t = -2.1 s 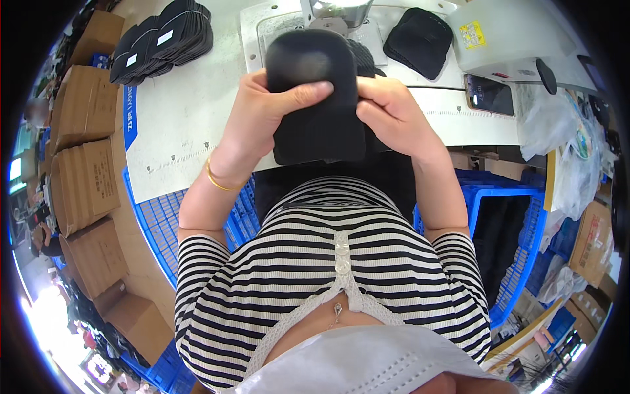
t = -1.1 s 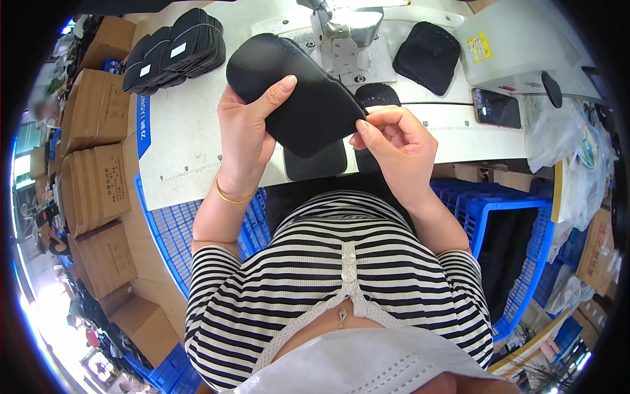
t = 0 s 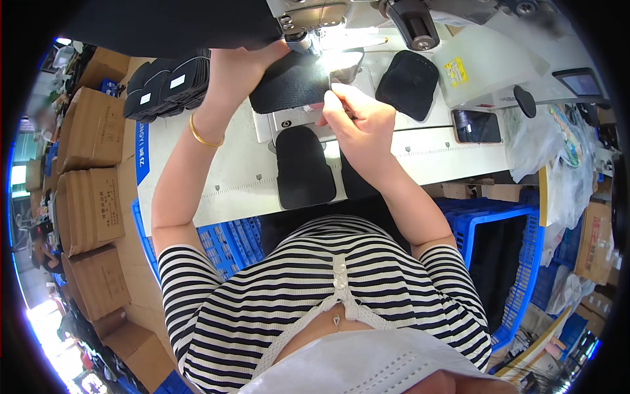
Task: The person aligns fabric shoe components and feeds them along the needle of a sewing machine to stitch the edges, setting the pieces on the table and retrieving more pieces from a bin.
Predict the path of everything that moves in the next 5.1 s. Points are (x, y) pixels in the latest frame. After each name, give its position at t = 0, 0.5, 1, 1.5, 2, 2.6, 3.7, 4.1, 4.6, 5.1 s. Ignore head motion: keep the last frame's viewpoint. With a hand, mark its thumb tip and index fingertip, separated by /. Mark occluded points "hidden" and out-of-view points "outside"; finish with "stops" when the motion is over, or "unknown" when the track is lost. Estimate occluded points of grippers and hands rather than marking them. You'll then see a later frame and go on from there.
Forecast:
black layered shoe tongue: (288, 79) (298, 76) (292, 68) (288, 67) (284, 53) (275, 49) (281, 95) (292, 90) (268, 68) (241, 62)
left hand: (284, 48)/(278, 32) (302, 104)/(302, 74) (296, 111)/(316, 90) (294, 108)/(311, 89) (292, 91)/(309, 70) (301, 86)/(309, 68) (296, 136)/(316, 127) (304, 129)/(316, 112) (303, 102)/(320, 88) (299, 81)/(308, 65)
right hand: (329, 99)/(323, 104) (331, 104)/(313, 92) (324, 111)/(302, 95) (320, 109)/(298, 93) (314, 92)/(296, 73) (311, 94)/(297, 69) (325, 130)/(311, 137) (333, 129)/(323, 132) (335, 93)/(323, 101) (331, 90)/(318, 91)

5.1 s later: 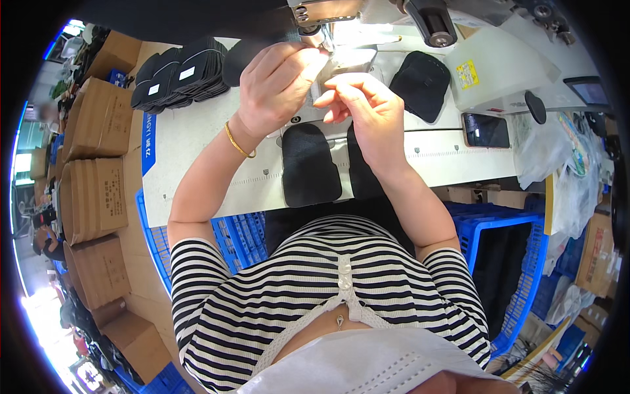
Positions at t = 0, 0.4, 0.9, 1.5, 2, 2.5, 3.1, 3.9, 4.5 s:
black layered shoe tongue: (251, 53) (253, 58) (295, 73) (294, 66) (291, 56) (287, 47) (292, 52) hidden hidden
black shoe tongue lining piece: (310, 165) (310, 165) (310, 165) (310, 165) (310, 165) (310, 165) (310, 165) (314, 168) (289, 146)
black mesh shoe tongue piece: (360, 165) (360, 165) hidden hidden hidden hidden hidden (379, 145) (413, 111)
left hand: (310, 75)/(319, 58) (311, 75)/(320, 59) (271, 82)/(288, 62) (304, 107)/(328, 86) (309, 98)/(326, 76) (310, 90)/(323, 67) (318, 96)/(321, 73) (314, 161)/(285, 139) (291, 128)/(289, 117)
right hand: (341, 85)/(328, 86) (335, 93)/(322, 94) (316, 90)/(311, 96) (322, 100)/(318, 113) (329, 94)/(314, 93) (327, 90)/(314, 85) (327, 95)/(312, 87) (380, 147)/(401, 122) (428, 119)/(433, 110)

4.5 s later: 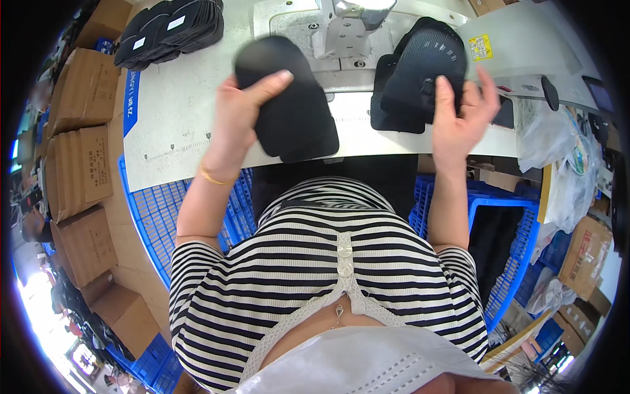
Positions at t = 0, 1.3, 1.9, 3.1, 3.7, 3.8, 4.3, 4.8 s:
black shoe tongue lining piece: (283, 97) (309, 19) (303, 16) (310, 6) outside outside outside (315, 17)
left hand: (287, 77)/(285, 66) outside outside (308, 50)/(332, 37) (307, 33)/(330, 16) (312, 35)/(327, 10) (322, 27)/(327, 3) (297, 19)/(320, 2)
right hand: (441, 81)/(448, 72) (364, 33)/(347, 44) (355, 29)/(338, 39) (335, 51)/(314, 39) (330, 36)/(315, 17) (326, 37)/(316, 12) (314, 43)/(314, 1) (322, 46)/(316, 13)

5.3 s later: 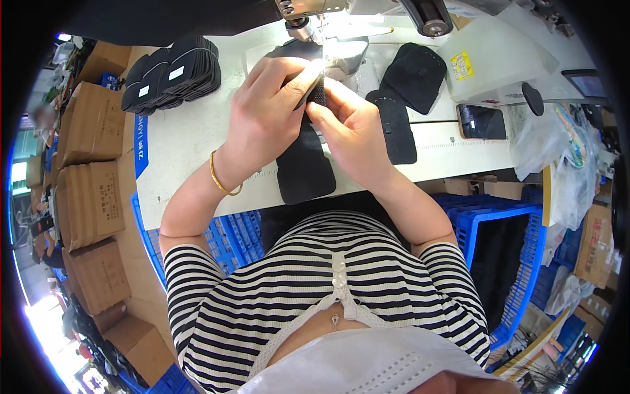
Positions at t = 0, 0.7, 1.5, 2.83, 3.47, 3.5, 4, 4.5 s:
black shoe tongue lining piece: (300, 59) (283, 83) (265, 54) (287, 57) (283, 79) (283, 78) (277, 46) (283, 41)
left hand: (300, 93)/(316, 71) (300, 130)/(315, 117) (299, 96)/(309, 75) (268, 63)/(283, 43) (298, 120)/(320, 93) (300, 125)/(321, 97) (301, 83)/(317, 64) (296, 82)/(316, 58)
right hand: (309, 105)/(299, 88) (330, 118)/(317, 121) (334, 75)/(321, 91) (319, 92)/(307, 99) (323, 99)/(315, 103) (325, 100)/(317, 104) (322, 86)/(309, 87) (318, 83)/(312, 91)

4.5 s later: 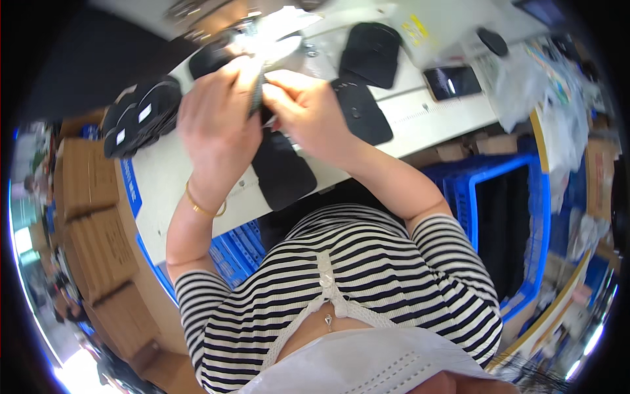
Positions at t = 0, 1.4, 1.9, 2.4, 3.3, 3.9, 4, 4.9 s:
bundle of black lining pieces: (157, 104) (157, 104) (157, 104) (157, 104) (157, 104) (166, 130) (195, 131) (274, 176)
white elastic band: hidden hidden hidden hidden hidden hidden (186, 95) (269, 170)
left hand: (244, 94)/(254, 67) (242, 55)/(232, 30) (211, 61)/(205, 41) (177, 77)/(155, 55) (280, 145)/(246, 128) (143, 133)/(134, 130) (179, 164)/(165, 154) (253, 180)/(275, 161)
right hand: (264, 89)/(264, 97) (498, 325)/(493, 292) (489, 321)/(481, 298) (469, 354)/(452, 343) (355, 117)/(381, 105) (254, 131)/(252, 102) (232, 125)/(236, 95) (320, 194)/(313, 157)

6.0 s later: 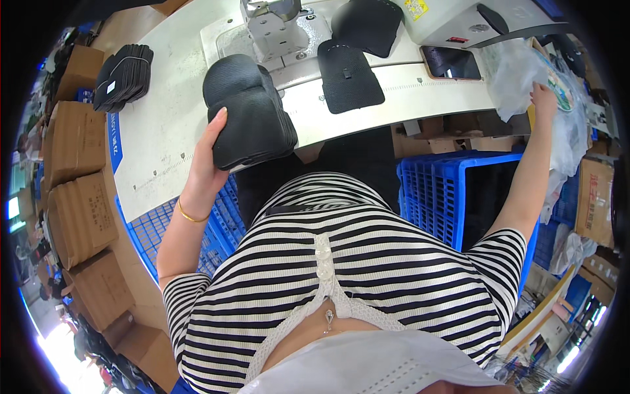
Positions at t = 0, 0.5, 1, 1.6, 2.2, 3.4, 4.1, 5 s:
bundle of black lining pieces: (246, 112) (263, 120) (263, 120) (247, 118) (217, 110) (264, 117) (255, 102) (251, 116)
small stack of black mesh pieces: (367, 25) (367, 25) (353, 22) (322, 88) (335, 90) (335, 90) (335, 90) hidden
thick stack of black mesh pieces: hidden hidden hidden hidden (485, 222) (504, 165) (312, 75) (306, 77)
left hand: (217, 113)/(242, 107) (223, 106)/(199, 73) (345, 51)/(356, 35) (235, 110)/(236, 97) (192, 104)/(193, 100) (206, 108)/(215, 96) (239, 104)/(226, 84) (257, 95)/(218, 60)
right hand: (532, 80)/(532, 84) (522, 88)/(530, 90) (364, 14)/(389, 7) (328, 90)/(343, 61) (476, 204)/(492, 226) (511, 174)/(530, 150) (318, 83)/(324, 45) (316, 125)/(344, 71)

